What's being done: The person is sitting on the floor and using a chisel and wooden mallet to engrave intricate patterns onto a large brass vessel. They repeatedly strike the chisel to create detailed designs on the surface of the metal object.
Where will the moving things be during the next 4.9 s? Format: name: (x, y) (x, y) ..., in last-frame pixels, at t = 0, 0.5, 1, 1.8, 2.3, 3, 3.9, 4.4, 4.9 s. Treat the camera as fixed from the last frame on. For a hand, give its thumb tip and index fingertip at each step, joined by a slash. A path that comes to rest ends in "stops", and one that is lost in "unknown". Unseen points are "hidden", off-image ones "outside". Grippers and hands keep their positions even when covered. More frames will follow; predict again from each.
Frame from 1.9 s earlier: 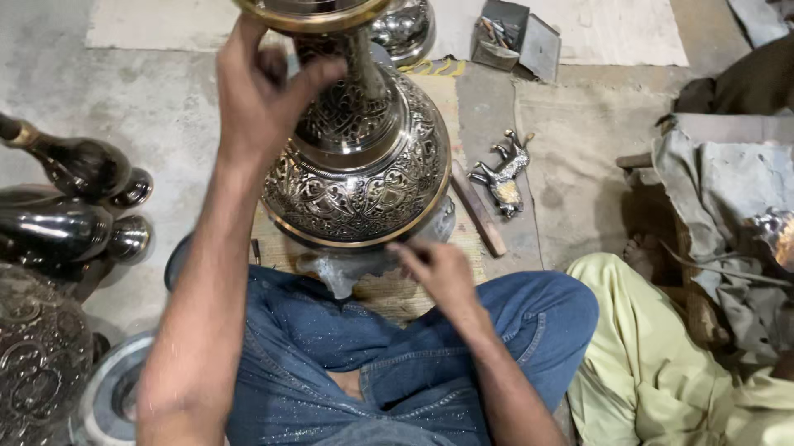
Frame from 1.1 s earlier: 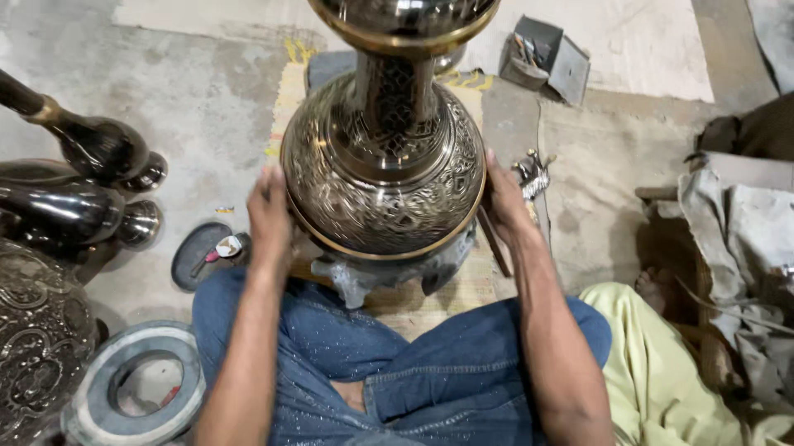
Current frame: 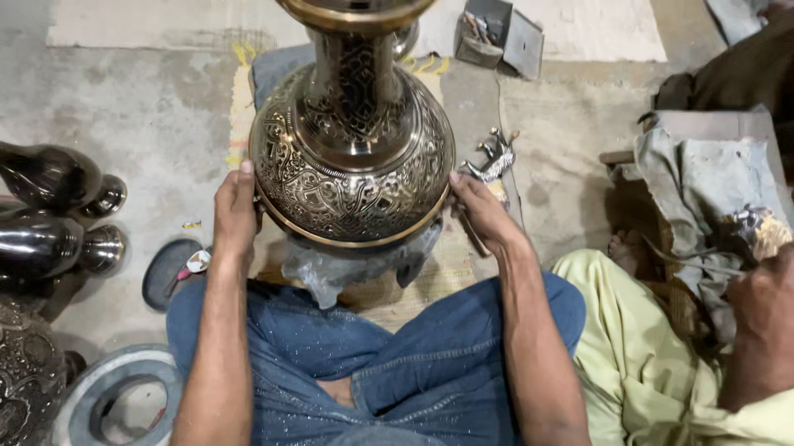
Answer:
large engraved brass vase: (354, 146) (352, 146) (350, 149) (341, 154) (341, 154) (357, 150) (357, 146) (337, 157) (348, 155)
flat wooden mallet stick: (475, 235) (475, 235) (475, 235) (452, 213) (504, 141) (472, 201) (483, 132) (451, 129) (464, 156)
thin metal chisel: hidden hidden hidden (259, 261) (307, 179) (175, 108) (232, 179) (212, 199) (219, 171)
left hand: (245, 166)/(264, 187) (252, 183)/(267, 200) (241, 165)/(253, 190) (267, 248)/(262, 238) (334, 192)/(321, 166) (197, 111)/(204, 106) (241, 186)/(241, 187) (225, 201)/(228, 204) (229, 177)/(224, 181)
right hand: (455, 173)/(444, 189) (449, 179)/(440, 193) (435, 209)/(436, 224) (447, 221)/(464, 198) (485, 167)/(502, 163) (460, 183)/(464, 181) (456, 135)/(455, 142) (435, 132)/(437, 141) (451, 150)/(451, 154)

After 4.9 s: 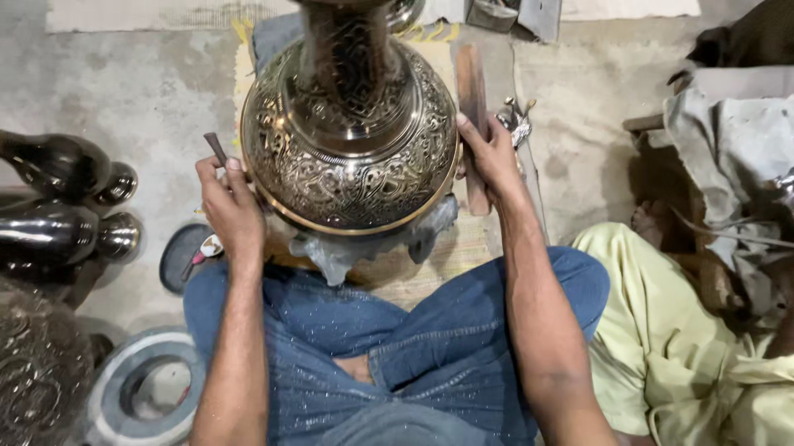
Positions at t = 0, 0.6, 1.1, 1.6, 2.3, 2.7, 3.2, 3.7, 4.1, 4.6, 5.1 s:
large engraved brass vase: (351, 129) (351, 116) (350, 112) (352, 107) (357, 92) (348, 95) (343, 97) (347, 98) (340, 123) (364, 126) (364, 126)
flat wooden mallet stick: (474, 128) (471, 134) (463, 154) (466, 147) (465, 146) (458, 147) (461, 144) (466, 152) (461, 168) (482, 132) (475, 141)
thin metal chisel: (220, 154) (378, 120) (205, 147) (193, 133) (210, 113) (217, 98) (197, 99) (201, 95) (196, 133) (329, 144) (399, 137)
left hand: (230, 160)/(226, 163) (391, 153)/(385, 131) (219, 154)/(209, 138) (211, 140)/(204, 120) (231, 117)/(230, 110) (223, 98)/(223, 97) (213, 114)/(216, 117) (213, 97)/(214, 103) (207, 136)/(212, 139) (341, 167)/(333, 146) (400, 167)/(406, 138)
right hand: (461, 117)/(461, 120) (448, 157)/(467, 146) (436, 161)/(444, 145) (445, 149)/(452, 138) (443, 142)/(449, 134) (437, 144)/(443, 135) (437, 146)/(444, 129) (440, 144)/(446, 135) (437, 166)/(439, 157) (456, 161)/(480, 151) (463, 162)/(478, 128)

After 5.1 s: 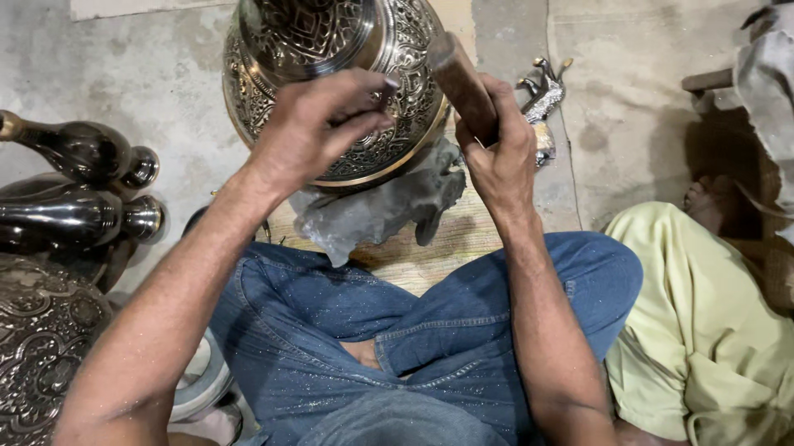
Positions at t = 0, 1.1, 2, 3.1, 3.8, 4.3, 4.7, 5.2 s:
flat wooden mallet stick: (469, 93) (507, 116) (475, 124) (491, 114) (510, 106) (494, 122) (486, 127) (496, 118)
thin metal chisel: (382, 92) (408, 118) (399, 122) (403, 117) (397, 102) (404, 111) (394, 115) (402, 110)
left hand: (385, 126)/(390, 93) (392, 138)/(405, 110) (390, 142)/(398, 112) (384, 138)/(394, 112) (388, 133)/(395, 103) stops
right hand: (463, 120)/(476, 78) (487, 109)/(501, 104) (491, 126)/(504, 91) (491, 119)/(498, 109) (487, 118)/(524, 88) (493, 120)/(527, 102) (497, 125)/(500, 112) (486, 119)/(507, 101)

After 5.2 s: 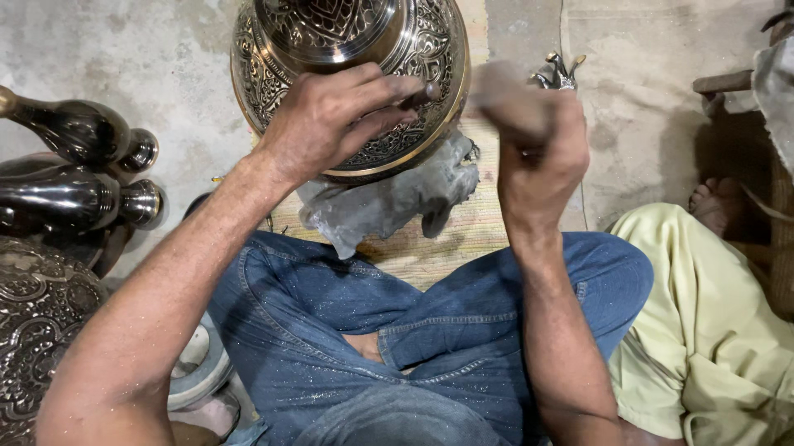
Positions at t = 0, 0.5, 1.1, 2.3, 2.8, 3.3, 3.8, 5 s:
flat wooden mallet stick: (521, 109) (513, 104) (506, 106) (496, 90) (516, 95) (524, 82) (510, 69) (479, 44)
thin metal chisel: (422, 95) (419, 96) (406, 97) (404, 88) (395, 98) (389, 92) (396, 80) (382, 86)
left hand: (403, 121)/(415, 88) (403, 122)/(413, 89) (403, 118)/(406, 86) (401, 113)/(403, 87) (404, 117)/(403, 89) (402, 110)/(401, 79) (396, 109)/(392, 72) (388, 107)/(375, 82)
right hand: (509, 109)/(534, 91) (526, 115)/(544, 93) (528, 110)/(540, 86) (524, 110)/(537, 87) (528, 98)/(543, 66) (534, 93)/(537, 69) (529, 80)/(543, 53) (504, 69)/(509, 39)

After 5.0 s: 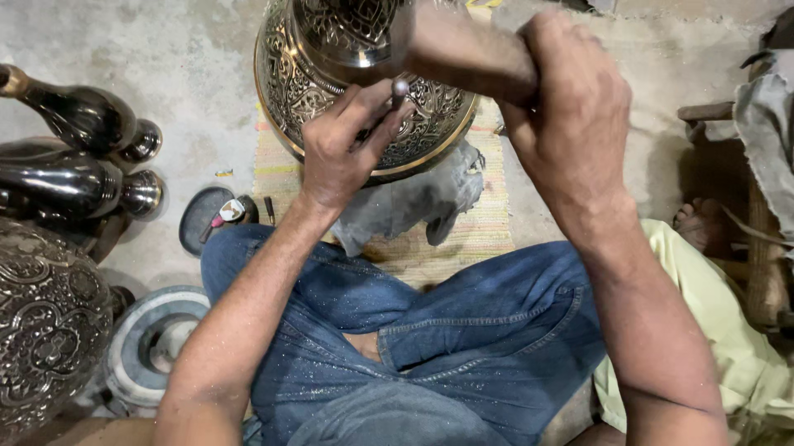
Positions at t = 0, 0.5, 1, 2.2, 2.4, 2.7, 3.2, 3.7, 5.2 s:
flat wooden mallet stick: (494, 59) (491, 58) (482, 58) (500, 62) (484, 57) (532, 64) (514, 71) (514, 68) (510, 65)
thin metal chisel: (398, 94) (387, 98) (382, 98) (371, 106) (373, 105) (361, 128) (356, 142) (358, 137) (354, 148)
left hand: (402, 114)/(392, 90) (397, 114)/(387, 87) (390, 113)/(381, 102) (385, 116)/(373, 102) (386, 116)/(374, 99) (386, 119)/(372, 100) (385, 122)/(372, 107) (387, 124)/(369, 104) (381, 128)/(366, 111)
right hand: (515, 84)/(523, 56) (520, 79)/(529, 47) (521, 68)/(513, 33) (526, 53)/(515, 46) (517, 64)/(507, 43) (508, 60)/(512, 42) (496, 61)/(496, 53) (504, 64)/(500, 40) (486, 54)/(488, 48)

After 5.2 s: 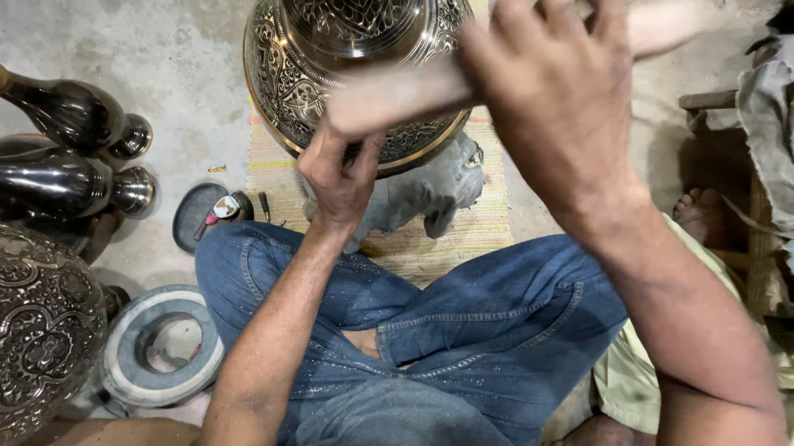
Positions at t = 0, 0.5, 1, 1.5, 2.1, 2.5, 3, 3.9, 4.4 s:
flat wooden mallet stick: (515, 64) (523, 69) (516, 69) (509, 78) (478, 62) (497, 72) (493, 100) (417, 71) (511, 114)
thin metal chisel: (352, 146) (353, 153) (352, 154) (345, 163) (371, 122) (377, 133) (381, 125) (189, 102) (218, 35)
left hand: (380, 126)/(365, 109) (383, 128)/(364, 113) (381, 129)/(362, 111) (373, 132)/(346, 114) (384, 128)/(377, 109) (386, 134)/(379, 118) (390, 134)/(383, 111) (210, 99)/(194, 90) (227, 46)/(242, 47)
right hand: (490, 52)/(492, 46) (492, 65)/(491, 55) (485, 62)/(491, 53) (485, 67)/(493, 55) (464, 71)/(460, 30) (488, 67)/(502, 36) (485, 71)/(493, 49) (397, 138)/(445, 69) (495, 88)/(490, 99)

